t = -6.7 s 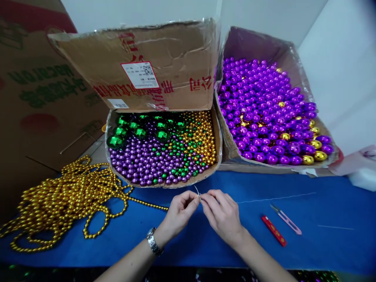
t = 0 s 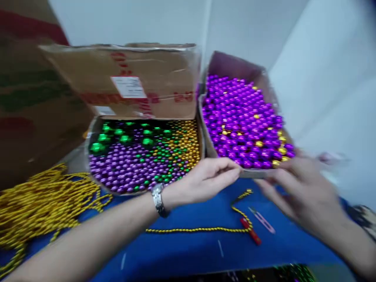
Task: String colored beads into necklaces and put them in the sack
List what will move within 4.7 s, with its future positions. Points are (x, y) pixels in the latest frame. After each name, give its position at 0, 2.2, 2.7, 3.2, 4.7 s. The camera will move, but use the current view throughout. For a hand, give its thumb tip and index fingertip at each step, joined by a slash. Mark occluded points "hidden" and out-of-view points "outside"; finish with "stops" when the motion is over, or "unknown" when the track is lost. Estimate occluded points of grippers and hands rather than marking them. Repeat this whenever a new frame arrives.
long gold bead strand: (53, 205) (86, 207) (91, 204) (79, 210) (59, 209)
left hand: (244, 174)/(251, 177) (132, 252)/(137, 251) unknown

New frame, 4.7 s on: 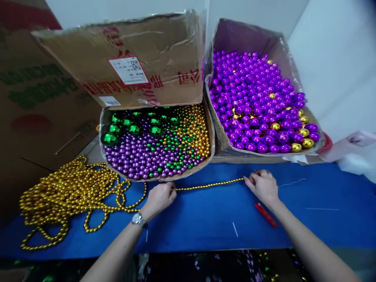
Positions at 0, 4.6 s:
right hand: (246, 177)/(252, 182) (279, 203)/(276, 197)

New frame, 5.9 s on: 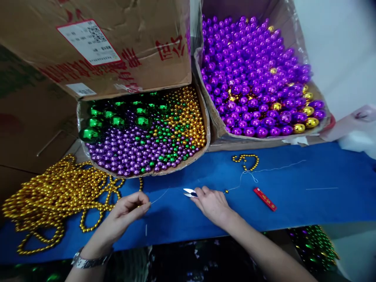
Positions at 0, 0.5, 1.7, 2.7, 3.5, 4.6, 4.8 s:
long gold bead strand: (59, 200) (55, 200) (70, 197) (72, 195) (128, 193) (83, 194) (83, 194)
pink thread snips: (194, 193) (193, 194) (206, 211) stops
piece of white thread: (238, 185) (238, 185) (213, 194) (227, 194) (227, 194) (247, 179) (240, 179)
left hand: (149, 204)/(146, 211) (145, 207)/(142, 215) (155, 198)/(154, 196) (175, 184)/(173, 188) (201, 173)/(202, 166) (212, 187)/(213, 181) (206, 188)/(206, 181)
right hand: (193, 198)/(197, 194) (192, 199)/(197, 195) (225, 194)/(221, 189) (295, 234)/(289, 235) (285, 247)/(288, 243) (238, 209)/(240, 218) (230, 205)/(227, 205)

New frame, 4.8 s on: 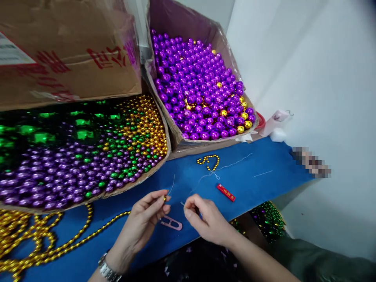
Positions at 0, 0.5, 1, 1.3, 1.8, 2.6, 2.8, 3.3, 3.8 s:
short gold bead strand: (210, 160) (210, 160) (210, 160) (210, 160) (210, 160) (220, 159) stops
pink thread snips: (170, 222) (170, 222) (170, 222) (170, 222) (170, 222) (170, 222) (170, 222) (170, 221) (204, 203)
piece of white thread: (199, 183) (195, 189) (195, 189) (195, 188) (198, 180) (179, 189) (183, 191) (175, 195) (175, 194)
small gold bead: (166, 199) (167, 203) (169, 207) (172, 212) (177, 207) hidden hidden hidden hidden
left hand: (167, 199)/(168, 192) (166, 202)/(171, 199) (169, 206)/(174, 201) (172, 211)/(175, 203) (172, 204)/(172, 213) (118, 208)/(114, 218) (125, 207)/(122, 219) (126, 207)/(124, 217) (123, 206)/(122, 216)
right hand: (190, 211)/(187, 212) (181, 218)/(176, 190) (178, 219)/(172, 191) (178, 218)/(171, 193) (179, 210)/(174, 203) (235, 163)/(235, 156) (228, 178)/(226, 176) (182, 228)/(180, 213) (208, 207)/(202, 199)

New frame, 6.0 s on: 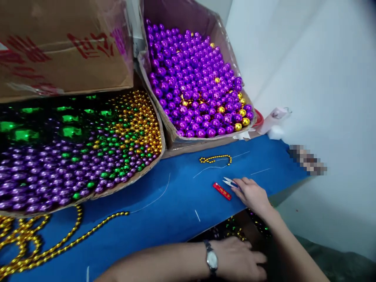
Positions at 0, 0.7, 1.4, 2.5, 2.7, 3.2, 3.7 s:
pink thread snips: (233, 184) (236, 186) (239, 188) stops
long thin needle: (260, 171) (260, 171) hidden (184, 188) (182, 189) (183, 193) (183, 193)
left hand: (250, 273)/(253, 274) (242, 259)/(239, 253) (248, 258)/(251, 261) (188, 192)/(190, 192) (187, 193)/(188, 192) (186, 197)/(187, 194) (185, 198)/(188, 195)
right hand: (233, 188)/(232, 182) (209, 170)/(208, 166) (249, 174)/(250, 170) (196, 177)/(197, 176) (197, 175)/(196, 177) (193, 190)/(190, 192) (193, 192)/(190, 192)

